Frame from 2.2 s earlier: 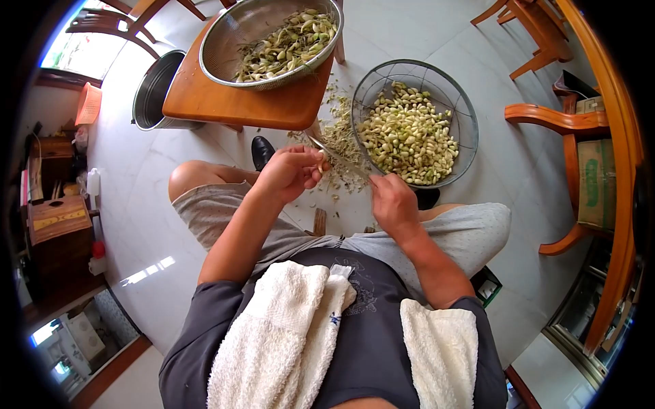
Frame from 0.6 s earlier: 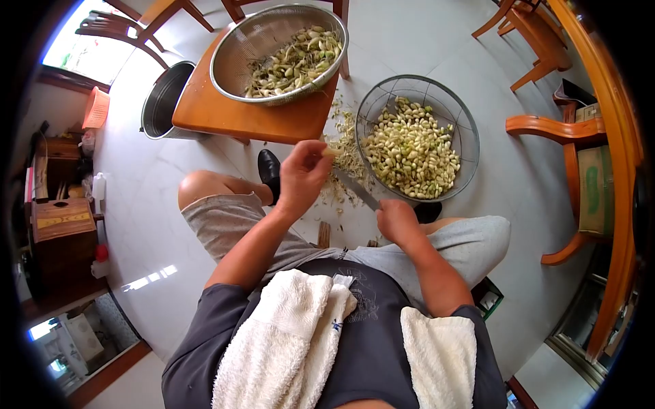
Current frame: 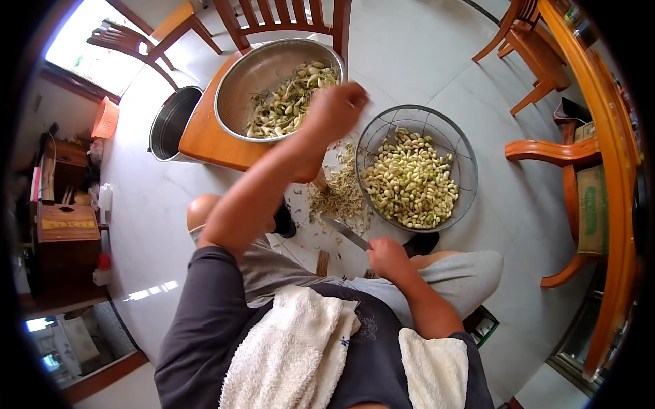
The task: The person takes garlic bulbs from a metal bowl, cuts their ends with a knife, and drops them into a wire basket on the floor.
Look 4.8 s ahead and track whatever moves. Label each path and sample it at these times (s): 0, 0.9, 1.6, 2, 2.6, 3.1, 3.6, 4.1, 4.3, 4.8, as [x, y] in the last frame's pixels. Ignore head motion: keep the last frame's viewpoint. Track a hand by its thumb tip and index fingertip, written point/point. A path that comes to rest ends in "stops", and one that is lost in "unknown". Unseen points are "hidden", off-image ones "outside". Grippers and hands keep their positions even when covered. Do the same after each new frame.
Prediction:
steel kitchen cleaver: [352, 235] [345, 235] [360, 211] [341, 221] [339, 221] [359, 220] [356, 212] [342, 216] [340, 218] [360, 219]
small garlic bulb: hidden [284, 57] [309, 186] [312, 194] [315, 205] [318, 214] [309, 201] [319, 206] [318, 208] [309, 202]
left hand: [365, 102]/[364, 97] [285, 61]/[284, 59] [311, 190]/[309, 184] [328, 214]/[326, 209] [327, 213]/[325, 208] [318, 218]/[318, 211] [309, 200]/[309, 195] [322, 208]/[318, 202] [322, 210]/[317, 205] [307, 202]/[306, 198]
right hand: [369, 252]/[373, 252] [367, 252]/[367, 250] [378, 236]/[376, 226] [374, 240]/[368, 227] [372, 239]/[366, 226] [378, 240]/[382, 242] [370, 237]/[369, 231] [365, 240]/[364, 231] [367, 241]/[363, 231] [372, 241]/[377, 243]

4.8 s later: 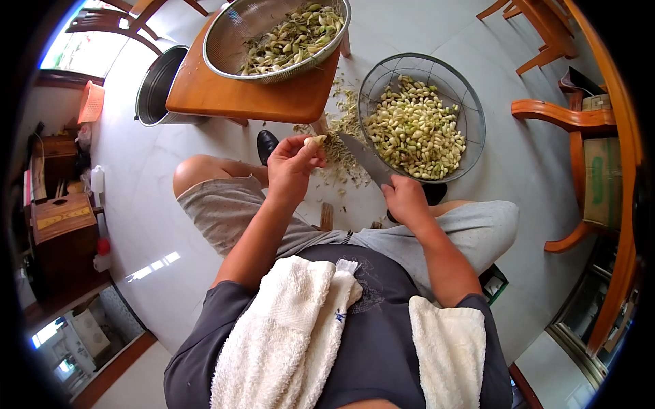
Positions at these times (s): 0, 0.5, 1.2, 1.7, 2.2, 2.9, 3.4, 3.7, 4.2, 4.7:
steel kitchen cleaver: [370, 163] [359, 157] [379, 141] [366, 148] [357, 157] [369, 147] [381, 141] [365, 149] [389, 132] [362, 152]
small garlic bulb: [314, 142] [328, 150] [325, 147] [335, 151] [330, 159] [335, 159] [335, 156] stops
left hand: [311, 142]/[310, 138] [330, 151]/[326, 147] [316, 149]/[317, 149] [327, 153]/[329, 153] [334, 160]/[330, 155] [336, 166]/[331, 160] [335, 162]/[332, 158] [331, 157]/[334, 157] stops
right hand: [384, 187]/[390, 189] [376, 184]/[374, 179] [387, 173]/[385, 174] [380, 175]/[380, 176] [375, 184]/[374, 182] [382, 174]/[382, 175] [390, 168]/[389, 170] [380, 178]/[378, 174] [393, 163]/[391, 165] [382, 176]/[382, 176]

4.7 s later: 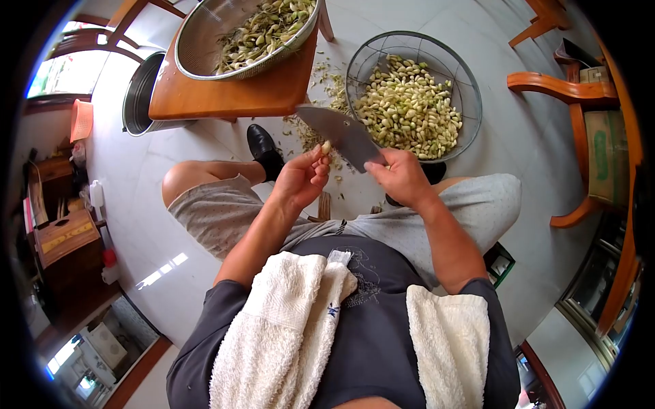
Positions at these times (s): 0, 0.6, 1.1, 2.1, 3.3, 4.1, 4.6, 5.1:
steel kitchen cleaver: [348, 139] [450, 96] [388, 114] [404, 102] [384, 112] [341, 131] [365, 136] [359, 129]
small garlic bulb: hidden hidden hidden hidden [223, 19] [323, 128] [303, 128] [304, 120]
left hand: [315, 147]/[323, 150] [384, 90]/[380, 86] [341, 89]/[382, 58] [279, 26]/[277, 20] [219, 24]/[222, 19] [325, 128]/[318, 125] [309, 135]/[304, 120] [310, 129]/[307, 116]
right hand: [371, 162]/[372, 162] [438, 128]/[433, 132] [396, 154]/[392, 157] [403, 141]/[400, 143] [387, 151]/[385, 153] [380, 160]/[377, 150] [383, 163]/[390, 165] [381, 162]/[382, 158]

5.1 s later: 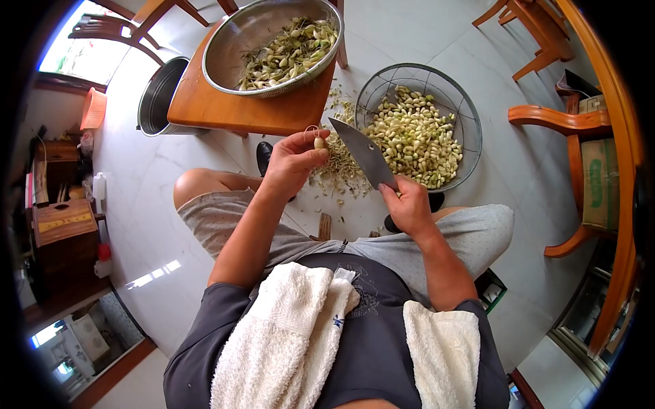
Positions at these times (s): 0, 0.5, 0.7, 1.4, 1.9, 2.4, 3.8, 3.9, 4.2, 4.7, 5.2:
steel kitchen cleaver: [367, 156] [348, 164] [348, 167] [367, 177] [358, 197] [351, 198] [359, 162] [356, 167] [354, 169] [360, 165] [367, 162]
small garlic bulb: [319, 143] [324, 149] [326, 151] [332, 159] hidden hidden hidden hidden hidden hidden hidden
small garlic bulb: hidden hidden hidden hidden hidden hidden [343, 161] [343, 161] [341, 161] [338, 161] [326, 155]
left hand: [324, 152]/[322, 140] [334, 163]/[329, 151] [334, 165]/[329, 153] [332, 165]/[329, 157] [342, 35]/[342, 33] [292, 37]/[290, 33] [337, 152]/[345, 151] [338, 154]/[344, 154] [338, 158]/[343, 156] [336, 162]/[339, 162] [320, 156]/[328, 147]
right hand: [385, 187]/[385, 184] [383, 192]/[379, 177] [382, 192]/[379, 178] [388, 197]/[392, 201] [384, 212]/[383, 212] [375, 212]/[378, 212] [393, 191]/[392, 176] [392, 193]/[389, 177] [390, 193]/[387, 175] [387, 193]/[386, 184] [384, 189]/[387, 189]

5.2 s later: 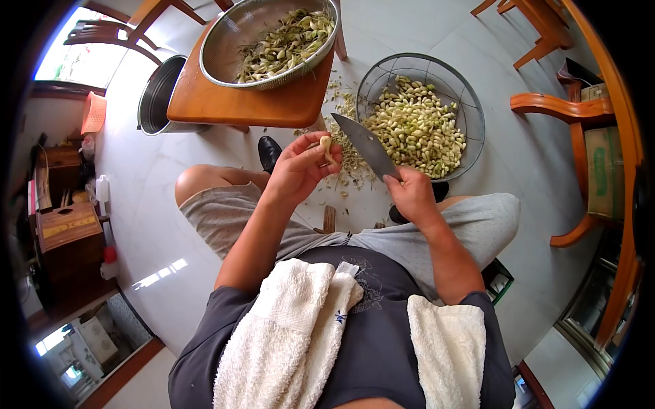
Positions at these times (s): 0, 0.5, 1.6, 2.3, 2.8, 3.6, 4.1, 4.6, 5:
steel kitchen cleaver: [369, 150] [368, 150] [386, 146] [461, 114] [430, 118] [357, 151] [351, 159] [362, 152] [370, 141]
small garlic bulb: [326, 144] [323, 136] [338, 134] hidden hidden hidden hidden hidden hidden
small garlic bulb: hidden hidden hidden hidden hidden hidden hidden [321, 153] [313, 137]
left hand: [321, 145]/[329, 136] [325, 140]/[322, 129] [338, 137]/[337, 127] [346, 13]/[346, 15] [304, 21]/[298, 17] [333, 136]/[333, 130] [334, 148]/[334, 138] [320, 157]/[317, 150] [311, 137]/[313, 123]
right hand: [387, 178]/[390, 178] [388, 180]/[387, 176] [399, 173]/[403, 178] [449, 146]/[445, 152] [426, 150]/[423, 155] [393, 179]/[389, 157] [390, 183]/[386, 163] [388, 177]/[385, 167] [387, 175]/[386, 169]

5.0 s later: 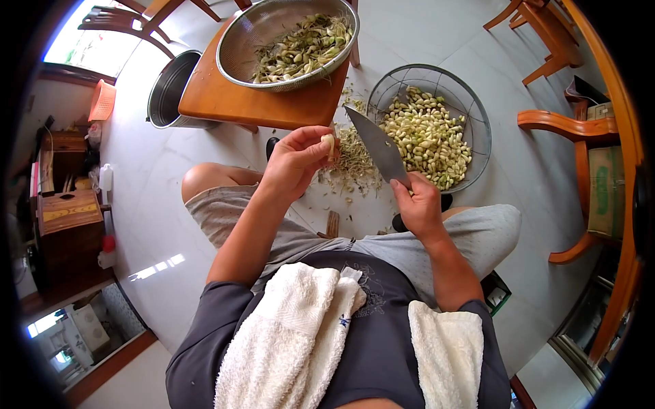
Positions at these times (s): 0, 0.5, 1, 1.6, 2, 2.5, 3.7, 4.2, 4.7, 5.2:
steel kitchen cleaver: [382, 150] [395, 147] [384, 155] [375, 155] [372, 155] [372, 190] [362, 193] [371, 188] [399, 150] [373, 157]
small garlic bulb: [327, 142] [335, 135] [346, 139] [350, 141] [348, 138] [414, 109] hidden hidden hidden hidden
small garlic bulb: hidden hidden hidden hidden hidden hidden hidden hidden [324, 124] [350, 153]
left hand: [325, 142]/[328, 128] [332, 136]/[332, 127] [351, 145]/[341, 134] [356, 146]/[347, 138] [354, 143]/[345, 135] [418, 118]/[411, 104] [315, 20]/[314, 17] outside [325, 131]/[324, 122] [357, 160]/[349, 153]
right hand: [396, 184]/[395, 178] [404, 183]/[403, 178] [403, 185]/[402, 175] [400, 187]/[398, 178] [396, 191]/[397, 187] [390, 207]/[393, 207] [388, 214]/[388, 214] [394, 207]/[391, 205] [409, 181]/[410, 178] [402, 189]/[400, 178]

